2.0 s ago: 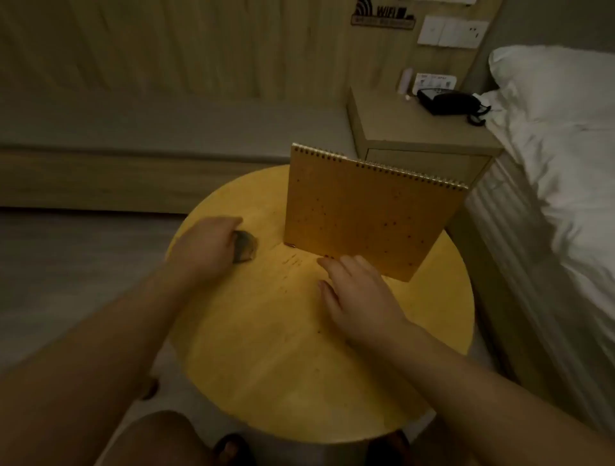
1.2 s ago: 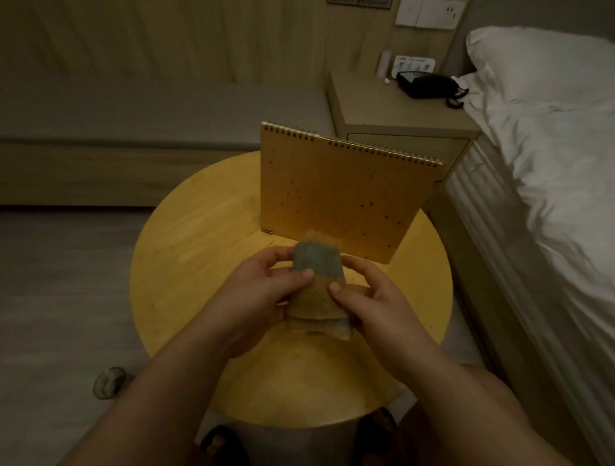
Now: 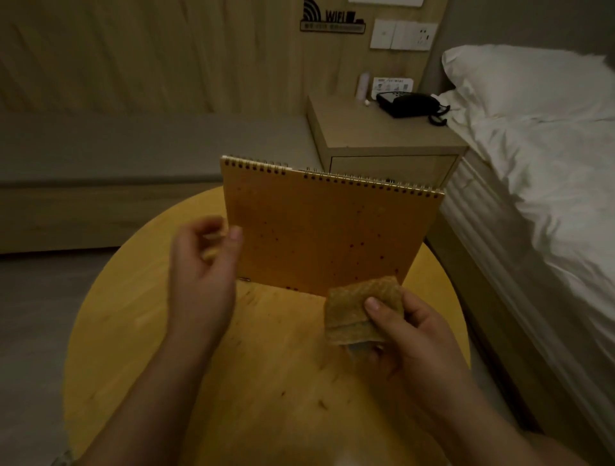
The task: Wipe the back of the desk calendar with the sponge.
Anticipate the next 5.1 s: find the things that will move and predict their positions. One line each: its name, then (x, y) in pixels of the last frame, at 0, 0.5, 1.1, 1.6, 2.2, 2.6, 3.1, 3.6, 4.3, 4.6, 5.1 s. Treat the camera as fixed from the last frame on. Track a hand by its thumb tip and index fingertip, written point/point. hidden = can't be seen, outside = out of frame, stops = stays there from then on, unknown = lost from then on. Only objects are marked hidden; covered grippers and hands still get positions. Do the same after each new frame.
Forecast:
gold spiral-bound desk calendar: (323, 232) (319, 234) (304, 241) (305, 240) (302, 239) (314, 234) (309, 236) stops
green and yellow sponge cloth: (361, 313) (388, 303) (388, 204) (339, 210) (323, 213) (207, 222) (377, 209) (273, 243) (387, 236) (351, 257) (248, 270)
left hand: (238, 227)/(229, 218) (219, 214)/(245, 231) (205, 221)/(233, 234) (204, 222)/(229, 235) (203, 220)/(230, 235) (214, 227)/(228, 215) (204, 220)/(229, 231) stops
right hand: (368, 302)/(358, 292) (393, 298)/(383, 277) (403, 213)/(407, 183) (359, 214)/(355, 187) (338, 212)/(341, 185) (222, 218)/(222, 197) (384, 211)/(392, 185) (286, 245)/(288, 218) (391, 242)/(396, 211) (353, 260)/(362, 232) (268, 268)/(261, 243)

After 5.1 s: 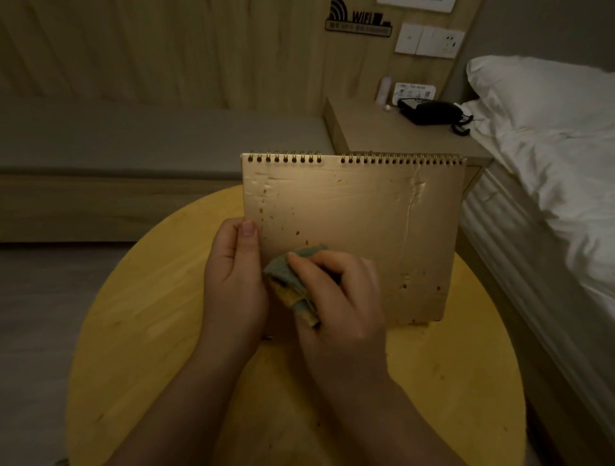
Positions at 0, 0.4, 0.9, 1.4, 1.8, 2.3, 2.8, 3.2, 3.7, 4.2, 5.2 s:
green and yellow sponge cloth: (289, 282) (411, 268) (400, 290) (296, 311) (395, 289) (394, 317) (278, 341) (385, 324) (368, 331) (290, 339) (445, 181)
right hand: (310, 280)/(306, 252) (414, 274)/(423, 243) (405, 295)/(412, 265) (316, 309)/(309, 283) (403, 291)/(407, 260) (399, 323)/(404, 292) (295, 342)/(289, 320) (396, 335)/(394, 301) (382, 339)/(380, 309) (306, 336)/(304, 317) (455, 186)/(466, 155)

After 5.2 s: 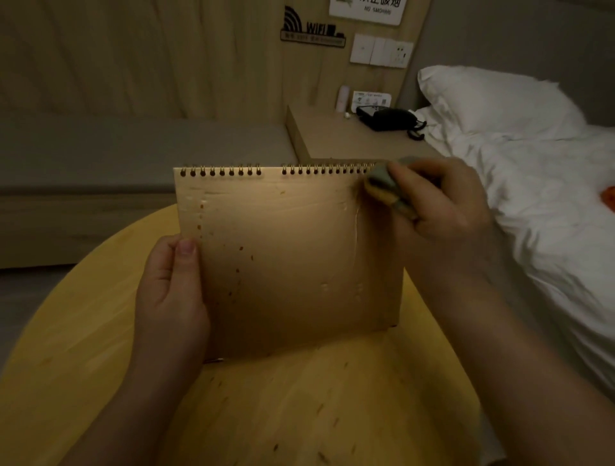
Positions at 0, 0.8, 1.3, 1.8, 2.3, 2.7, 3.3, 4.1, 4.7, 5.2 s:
green and yellow sponge cloth: (387, 187) (368, 286) (355, 212) (349, 334) (337, 193) (328, 303) (318, 230) (297, 335) (277, 226) (278, 352)
right hand: (397, 192)/(404, 161) (385, 286)/(381, 262) (370, 217)/(371, 187) (358, 342)/(354, 314) (355, 195)/(355, 164) (336, 309)/(337, 280) (336, 236)/(334, 202) (305, 337)/(306, 312) (291, 226)/(289, 199) (282, 356)/(283, 334)

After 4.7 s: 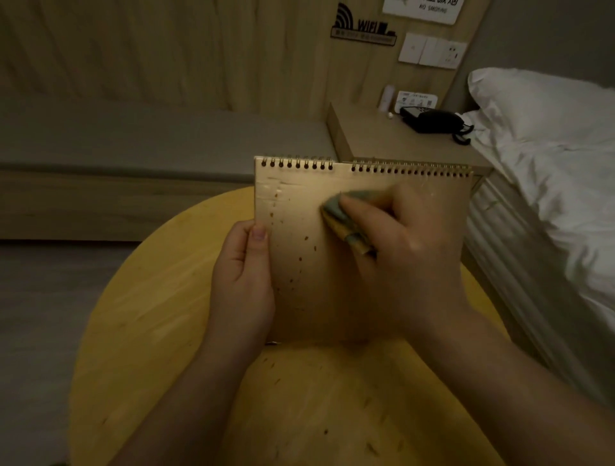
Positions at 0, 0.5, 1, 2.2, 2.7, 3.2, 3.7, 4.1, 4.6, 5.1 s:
green and yellow sponge cloth: (345, 219) (332, 341) (326, 191) (298, 178) (293, 337) (290, 206) (283, 279) (284, 301) (276, 197) (288, 327)
left hand: (254, 225)/(281, 234) (255, 225)/(279, 235) (255, 225)/(280, 236) (256, 224)/(282, 230) (253, 224)/(282, 225) (252, 222)/(278, 217) stops
right hand: (359, 221)/(359, 194) (335, 345)/(337, 324) (345, 193)/(343, 168) (318, 175)/(314, 156) (294, 343)/(293, 322) (305, 203)/(300, 181) (289, 286)/(287, 259) (284, 306)/(283, 284) (287, 200)/(284, 176) (295, 329)/(292, 307)

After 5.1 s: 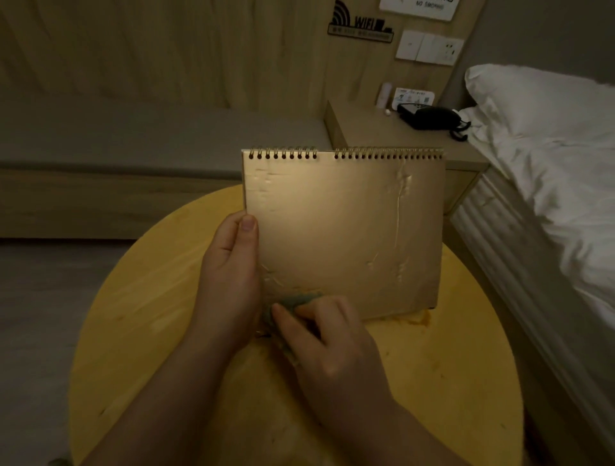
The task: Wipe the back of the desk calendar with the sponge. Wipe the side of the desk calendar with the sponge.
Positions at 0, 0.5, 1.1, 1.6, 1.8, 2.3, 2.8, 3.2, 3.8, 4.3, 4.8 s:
gold spiral-bound desk calendar: (346, 235) (342, 238) (343, 236) (346, 237) (347, 238) (344, 238) (344, 237) (346, 232) (387, 234) (352, 225) (360, 219)
green and yellow sponge cloth: (283, 318) (388, 296) (308, 320) (391, 307) (417, 282) (422, 216) (503, 266) (486, 295) (525, 278) (537, 247) (549, 268)
left hand: (247, 215)/(272, 214) (244, 215)/(270, 212) (245, 214)/(272, 215) (247, 215)/(270, 213) (246, 215)/(269, 210) (245, 217)/(268, 217) (239, 208)/(264, 205) (240, 204)/(263, 204) (267, 242)/(280, 239) (215, 219)/(238, 222) (244, 213)/(248, 203)
right hand: (290, 320)/(287, 299) (400, 304)/(395, 282) (313, 325)/(313, 303) (403, 319)/(400, 295) (435, 293)/(427, 265) (432, 223)/(431, 197) (496, 257)/(484, 243) (460, 252)/(443, 265) (498, 229)/(487, 243) (553, 228)/(535, 215) (524, 265)/(544, 234)

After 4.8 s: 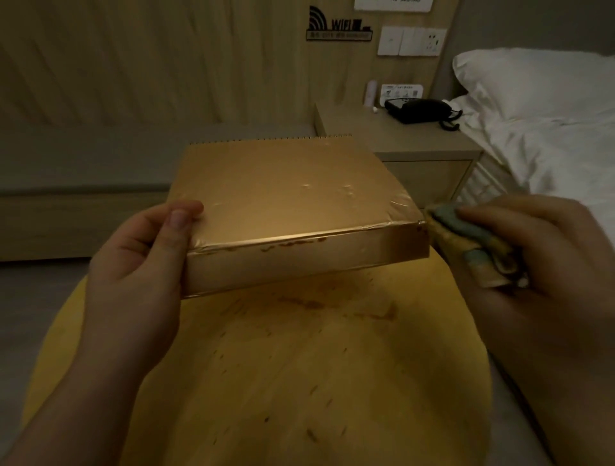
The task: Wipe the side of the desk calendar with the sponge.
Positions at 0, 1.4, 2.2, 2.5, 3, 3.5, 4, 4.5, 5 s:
gold spiral-bound desk calendar: (294, 211) (294, 207) (288, 209) (291, 211) (280, 213) (285, 213) (284, 212) (283, 213) (276, 214)
green and yellow sponge cloth: (472, 245) (301, 265) (329, 259) (225, 288) (356, 258) (289, 269) (342, 264) (293, 282) (368, 258)
left hand: (156, 211)/(178, 203) (167, 212)/(192, 209) (161, 213)/(194, 207) (176, 223)/(210, 222) (160, 218)/(194, 211) (165, 221)/(195, 214) (165, 221)/(193, 213) (166, 221)/(194, 215) (153, 217)/(182, 214)
right hand: (450, 244)/(462, 209) (317, 267)/(306, 244) (339, 258)/(334, 236) (245, 281)/(235, 261) (363, 260)/(361, 239) (305, 271)/(298, 247) (349, 264)/(349, 242) (308, 282)/(299, 258) (376, 261)/(374, 237)

